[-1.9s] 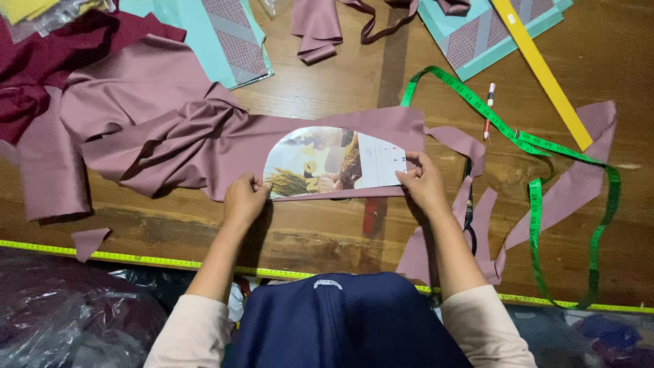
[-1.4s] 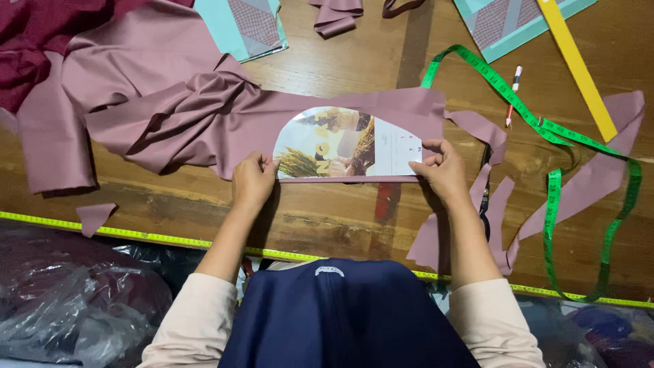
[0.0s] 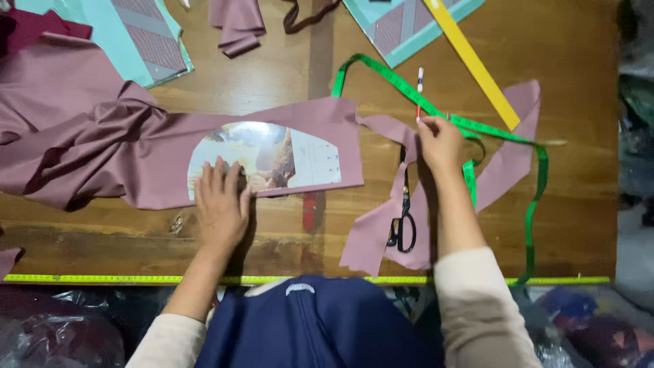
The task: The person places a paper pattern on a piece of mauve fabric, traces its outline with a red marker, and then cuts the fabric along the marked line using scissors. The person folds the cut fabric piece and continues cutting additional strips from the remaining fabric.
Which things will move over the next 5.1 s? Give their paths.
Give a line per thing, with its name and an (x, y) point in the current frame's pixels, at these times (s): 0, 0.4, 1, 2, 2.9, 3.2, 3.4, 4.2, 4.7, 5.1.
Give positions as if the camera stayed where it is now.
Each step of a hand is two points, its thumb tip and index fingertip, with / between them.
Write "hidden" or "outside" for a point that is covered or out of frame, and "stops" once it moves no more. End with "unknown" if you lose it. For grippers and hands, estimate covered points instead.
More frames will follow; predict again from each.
red and white marker: (419, 94) (428, 100) (255, 156) (190, 160) (239, 121) (239, 124) (270, 121) (348, 136) (370, 150) (284, 126)
left hand: (248, 188)/(237, 165) (261, 194)/(245, 167) (201, 221)/(190, 196) (204, 222)/(191, 196) (201, 175)/(190, 155) (218, 157)/(218, 136) (218, 157)/(217, 135) (213, 155)/(217, 134) (232, 153)/(233, 141) (227, 162)/(208, 149)
right hand: (416, 122)/(419, 121) (425, 116)/(434, 102) (238, 166)/(241, 161) (181, 172)/(181, 166) (228, 122)/(232, 118) (230, 124)/(233, 120) (258, 121)/(262, 118) (337, 132)/(339, 129) (348, 146)/(358, 142) (367, 231)/(379, 225)

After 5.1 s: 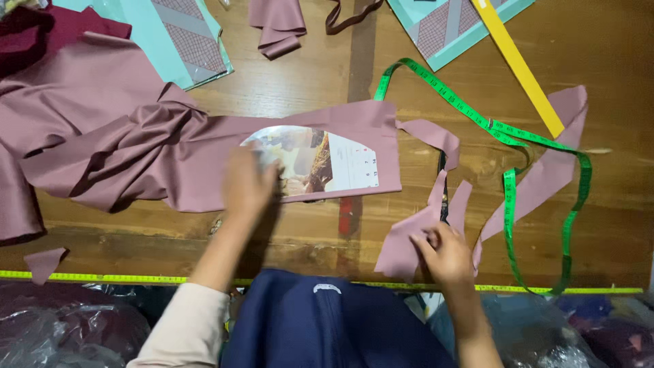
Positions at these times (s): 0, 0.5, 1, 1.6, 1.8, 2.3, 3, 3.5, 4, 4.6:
printed paper pattern: (307, 162) (308, 101) (308, 42) stops
red and white marker: (343, 132) (231, 98) (247, 79) stops
black tailor scissors: (445, 202) (443, 210) (479, 240) (550, 230) (473, 203) (445, 167) (442, 160) (434, 156) (413, 150) (400, 148)
mauve fabric scrap: (411, 240) (411, 240) (435, 234) (434, 226) stops
left hand: (277, 164)/(258, 150) (253, 105)/(237, 99) (382, 177)/(377, 139) (396, 43)/(391, 33) (400, 89)/(398, 91) (398, 199)/(398, 169) (398, 199)/(399, 168) (397, 200)/(397, 169) (356, 168)/(326, 136) (357, 174)/(324, 142)
right hand: (413, 237)/(424, 231) (427, 242)/(442, 234) (472, 271)/(475, 266) (558, 264)/(564, 266) (477, 222)/(493, 222) (456, 185)/(472, 183) (459, 180)/(477, 178) (450, 176)/(467, 172) (429, 171)/(443, 166) (413, 169)/(429, 166)

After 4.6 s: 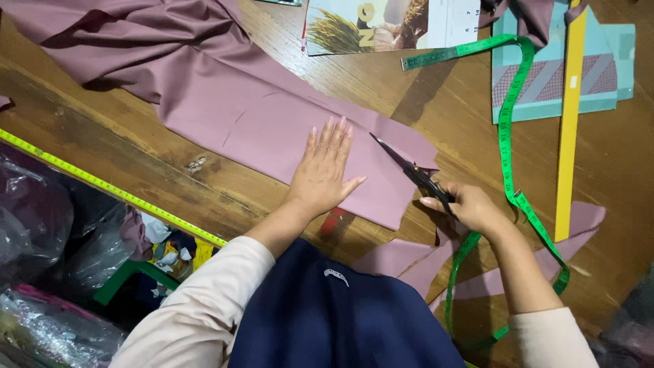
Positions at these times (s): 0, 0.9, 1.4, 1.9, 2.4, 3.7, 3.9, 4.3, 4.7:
black tailor scissors: (417, 175) (397, 154) (375, 131) (361, 112) (351, 98) (270, 192) (241, 214) (202, 199) (197, 196)
left hand: (365, 181)/(351, 131) (358, 177)/(343, 131) (357, 176)/(341, 128) (357, 176)/(343, 129) (359, 174)/(341, 123) (261, 103)/(275, 74) (229, 116)/(249, 92) (217, 129)/(236, 96) (219, 130)/(237, 93)
right hand: (420, 204)/(435, 208) (397, 179)/(415, 183) (378, 158)/(398, 158) (370, 139)/(390, 135) (370, 119)/(376, 121) (266, 221)/(267, 238) (229, 242)/(229, 258) (184, 213)/(175, 237) (176, 209)/(169, 236)

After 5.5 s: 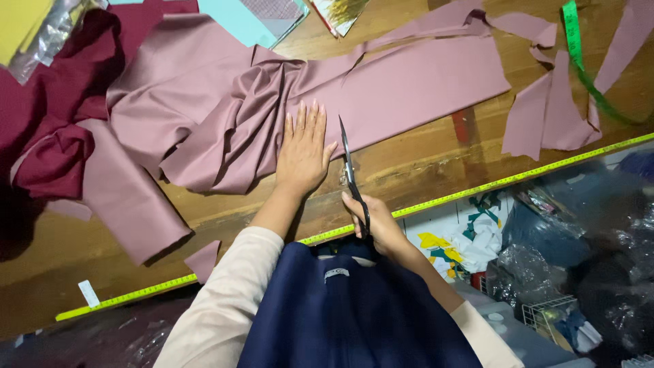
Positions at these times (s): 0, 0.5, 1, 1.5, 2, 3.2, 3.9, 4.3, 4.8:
black tailor scissors: (350, 176) (342, 157) (333, 143) (386, 164) (586, 95) (525, 89) (521, 92) (491, 104) (472, 108)
left hand: (338, 144)/(324, 110) (334, 142)/(323, 108) (309, 133)/(308, 105) (292, 90)/(279, 56) (495, 96)/(505, 76) (491, 93)/(504, 83) (480, 94)/(486, 73) (484, 94)/(492, 67) (484, 91)/(491, 66)
right hand: (343, 194)/(350, 211) (330, 168)/(335, 186) (319, 152)/(323, 171) (389, 189)/(393, 206) (603, 124)/(620, 109) (557, 96)/(560, 77) (547, 108)/(554, 83) (527, 110)/(528, 97) (500, 118)/(506, 102)

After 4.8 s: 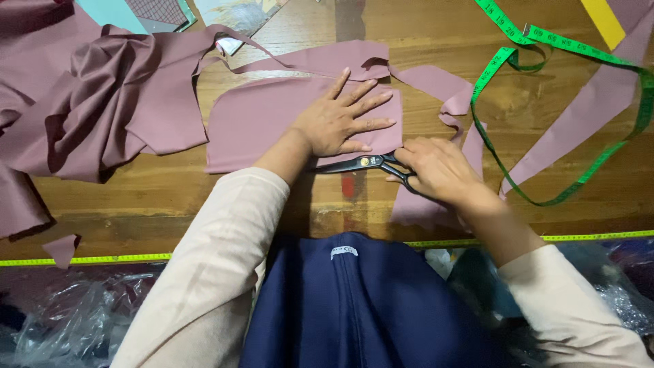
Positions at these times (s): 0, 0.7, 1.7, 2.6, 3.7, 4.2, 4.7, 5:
black tailor scissors: (370, 162) (330, 171) (291, 179) (286, 152) (431, 97) (464, 121) (457, 118) (457, 118)
large mauve fabric: (92, 97) (92, 97) (92, 97) (83, 92) (66, 61) outside outside outside
curved mauve fabric piece: (296, 123) (296, 123) (296, 123) (296, 123) (296, 123) (296, 123) (296, 123) (263, 126)
left hand: (371, 151)/(392, 123) (369, 150)/(388, 123) (301, 167)/(322, 137) (189, 91)/(175, 82) outside unknown
right hand: (394, 180)/(406, 165) (357, 188)/(359, 173) (318, 193)/(320, 179) (282, 184)/(301, 192) (407, 124)/(428, 148) (447, 165)/(466, 151) (396, 125)/(414, 114) (293, 142)/(297, 119)

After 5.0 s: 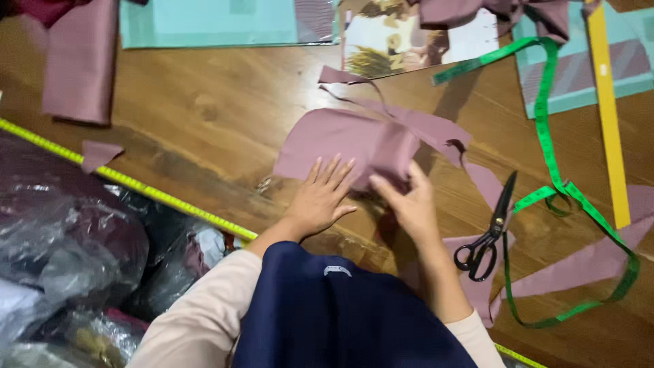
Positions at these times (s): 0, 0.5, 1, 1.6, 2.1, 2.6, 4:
curved mauve fabric piece: (349, 151) (325, 144) (188, 58) outside (101, 29) (341, 110) (381, 138)
maroon garment: (46, 10) (46, 10) outside outside stops
folded mauve fabric piece: hidden outside outside outside outside (283, 132) (353, 185)
left hand: (357, 210)/(357, 179) (231, 163)/(233, 151) outside outside outside (273, 157)/(269, 123) (334, 152)/(331, 140)
right hand: (373, 177)/(384, 162) (333, 166)/(345, 161) (169, 69)/(192, 11) (98, 17)/(90, 4) (75, 1)/(83, 10) (325, 92)/(341, 99) (371, 184)/(399, 168)

